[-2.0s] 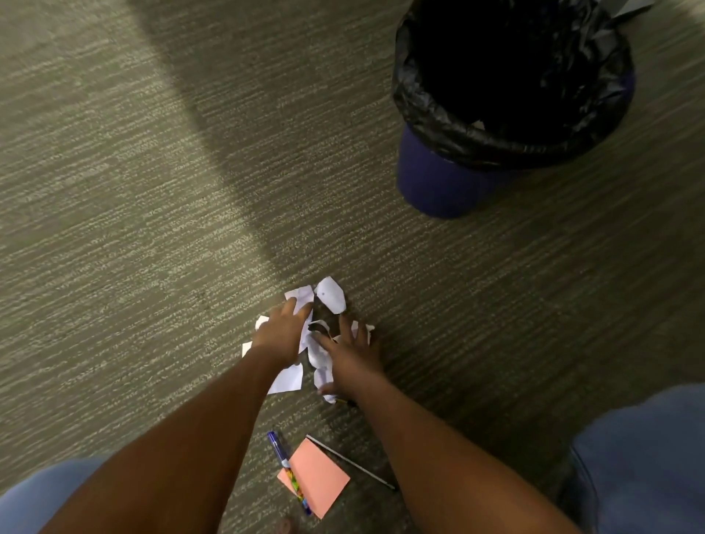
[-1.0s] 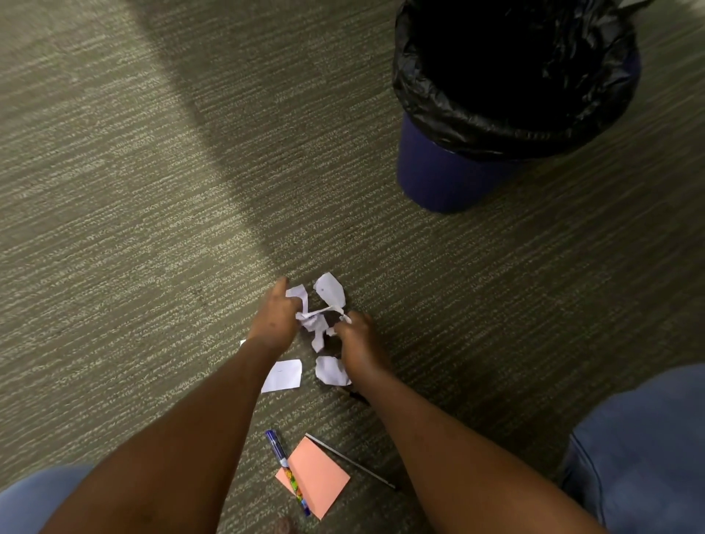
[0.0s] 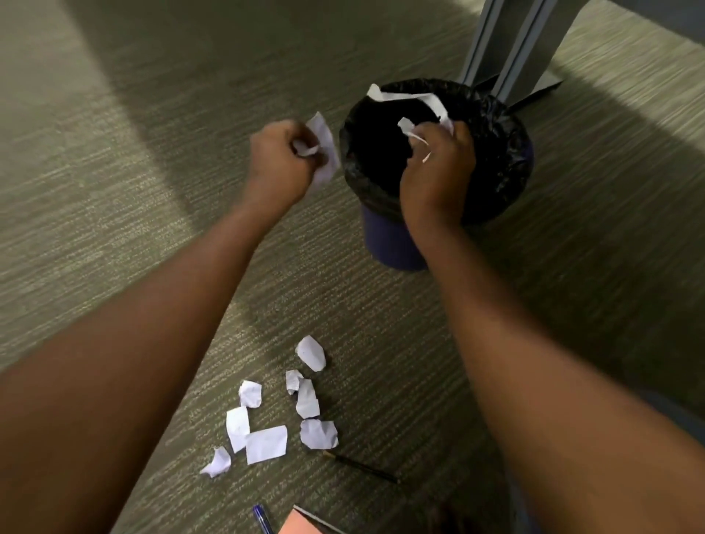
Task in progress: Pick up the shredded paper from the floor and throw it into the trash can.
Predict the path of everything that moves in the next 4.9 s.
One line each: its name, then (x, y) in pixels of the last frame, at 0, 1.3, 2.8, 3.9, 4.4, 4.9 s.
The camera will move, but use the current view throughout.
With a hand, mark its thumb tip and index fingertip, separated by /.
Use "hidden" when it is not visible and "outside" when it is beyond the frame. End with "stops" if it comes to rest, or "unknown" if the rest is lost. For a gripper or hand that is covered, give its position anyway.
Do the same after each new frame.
oval white paper scrap: (311, 353) (311, 353) (297, 353) (440, 129) (432, 167) hidden
small crumpled white paper scrap: (293, 381) (293, 381) (259, 371) (398, 144) hidden hidden
elongated white paper scrap: (307, 399) (307, 399) (287, 376) (423, 141) hidden hidden
left hand: (322, 153)/(319, 149) (284, 217)/(292, 221) (256, 380)/(266, 372) (401, 157)/(403, 149) (407, 168)/(406, 144) (327, 192)/(332, 187)
right hand: (420, 140)/(412, 132) (341, 215)/(344, 226) (294, 369)/(296, 366) (428, 141)/(422, 138) (438, 164)/(437, 146) (373, 201)/(369, 200)

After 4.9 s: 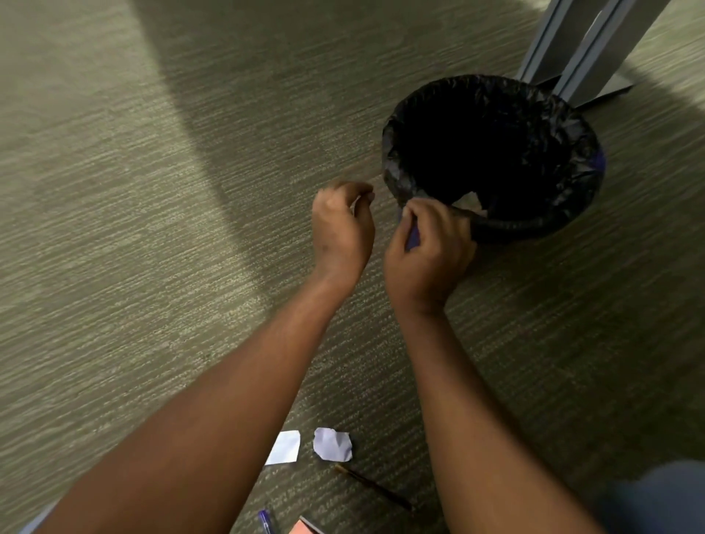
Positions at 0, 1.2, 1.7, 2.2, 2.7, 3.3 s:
wrinkled white paper scrap: (333, 445) (317, 444) (308, 432) (266, 462) (273, 442) (369, 234)
flat rectangular white paper scrap: (284, 447) (284, 447) (284, 447) (268, 445) (277, 420) (389, 217)
narrow flat white paper scrap: (239, 435) (239, 435) (243, 412) (221, 421) (222, 389) (307, 214)
colorful pen with blue cap: (266, 522) (266, 522) (266, 522) (266, 522) (266, 522) (249, 442)
left hand: (364, 194)/(370, 188) (269, 418)/(215, 422) (276, 426)/(253, 431) (254, 426)/(247, 427) (255, 381)/(249, 367) (346, 221)/(335, 207)
right hand: (414, 208)/(410, 205) (321, 447)/(345, 408) (316, 429)/(321, 426) (279, 456)/(278, 440) (286, 442)/(283, 425) (377, 243)/(405, 222)

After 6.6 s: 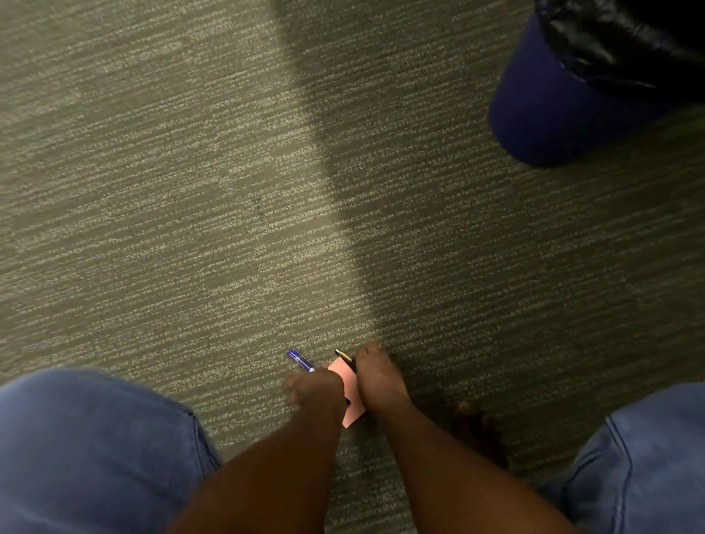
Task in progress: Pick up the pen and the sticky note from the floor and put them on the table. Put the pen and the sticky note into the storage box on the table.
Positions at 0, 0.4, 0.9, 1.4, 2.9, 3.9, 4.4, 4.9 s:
colorful pen with blue cap: (312, 370) (315, 376) (314, 370) (333, 251) hidden hidden hidden hidden
orange sticky note: (348, 391) (348, 391) (345, 379) (367, 258) hidden hidden hidden hidden
silver striped pencil: hidden (352, 339) (342, 347) (393, 228) hidden hidden hidden hidden
black pencil: (347, 358) (354, 349) (352, 350) (397, 235) hidden hidden hidden hidden
left hand: (333, 364)/(311, 378) (325, 371)/(328, 378) (325, 371)/(323, 374) (343, 259)/(346, 254) unknown
right hand: (372, 358)/(364, 347) (371, 356)/(362, 352) (357, 357)/(353, 351) (374, 248)/(380, 250) unknown

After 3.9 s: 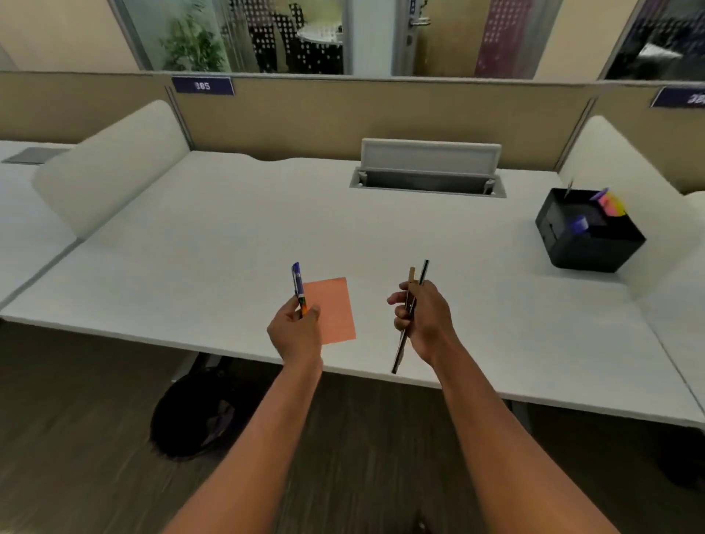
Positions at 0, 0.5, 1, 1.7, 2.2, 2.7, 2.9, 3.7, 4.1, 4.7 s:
colorful pen with blue cap: (300, 295) (422, 252) (473, 224) (496, 186) (514, 176) (502, 169) (496, 175) (487, 175) (493, 174) (494, 174)
orange sticky note: (329, 310) (450, 267) (500, 241) (516, 200) (537, 187) (525, 180) (518, 185) (508, 185) (514, 184) (515, 184)
silver striped pencil: (411, 316) (516, 264) (573, 242) (577, 216) (593, 190) (587, 181) (582, 176) (583, 172) (598, 160) (582, 159)
black pencil: (408, 308) (573, 232) (640, 192) (612, 157) (637, 129) (618, 131) (607, 138) (589, 140) stops
left hand: (317, 309)/(299, 295) (436, 265)/(419, 249) (486, 237)/(469, 225) (505, 195)/(490, 185) (524, 183)/(507, 176) (512, 176)/(495, 171) (507, 181)/(490, 177) (498, 182)/(481, 178) (504, 181)/(487, 178) (505, 180)/(488, 177)
right hand: (411, 290)/(403, 290) (516, 239)/(509, 231) (580, 210)/(571, 209) (577, 192)/(565, 195) (584, 175)/(587, 171) (575, 170)/(577, 178) (567, 180)/(572, 186) (565, 181)/(572, 188) (611, 145)/(593, 148) (576, 159)/(578, 162)

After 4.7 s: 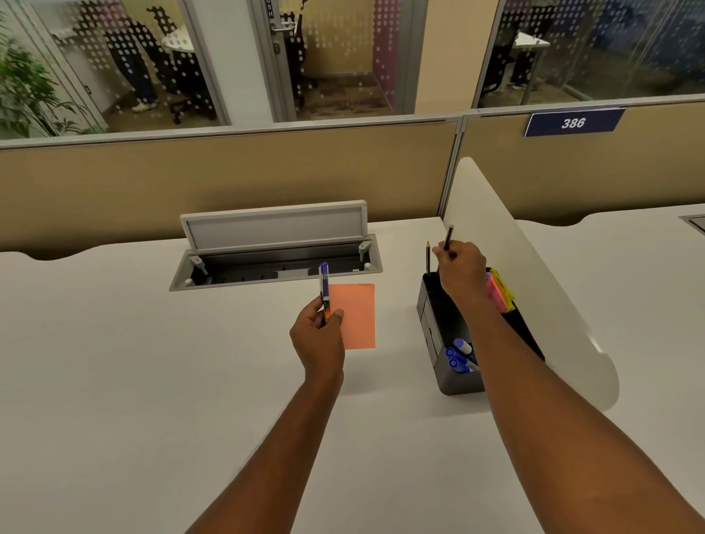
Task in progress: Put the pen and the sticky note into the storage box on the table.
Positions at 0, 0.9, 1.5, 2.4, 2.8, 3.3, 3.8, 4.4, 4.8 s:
colorful pen with blue cap: (325, 296) (343, 291) (389, 296) (382, 293) (376, 292) (382, 290) (412, 290) (499, 249) (478, 270)
orange sticky note: (352, 316) (373, 312) (418, 325) (511, 276) (499, 279) (488, 288) (497, 293) (497, 293) hidden
left hand: (340, 307)/(321, 297) (357, 305)/(337, 293) (397, 310)/(381, 295) (393, 309)/(384, 295) (385, 307)/(378, 293) (387, 305)/(380, 288) (415, 308)/(408, 288) (394, 307)/(385, 299) (374, 306)/(371, 299)
right hand: (439, 245)/(444, 243) (418, 265)/(419, 268) (428, 299)/(430, 294) (528, 275)/(535, 269) (510, 284)/(514, 283) (503, 283)/(509, 287) (419, 280)/(419, 253) (517, 236)/(527, 226) (490, 257)/(497, 252)

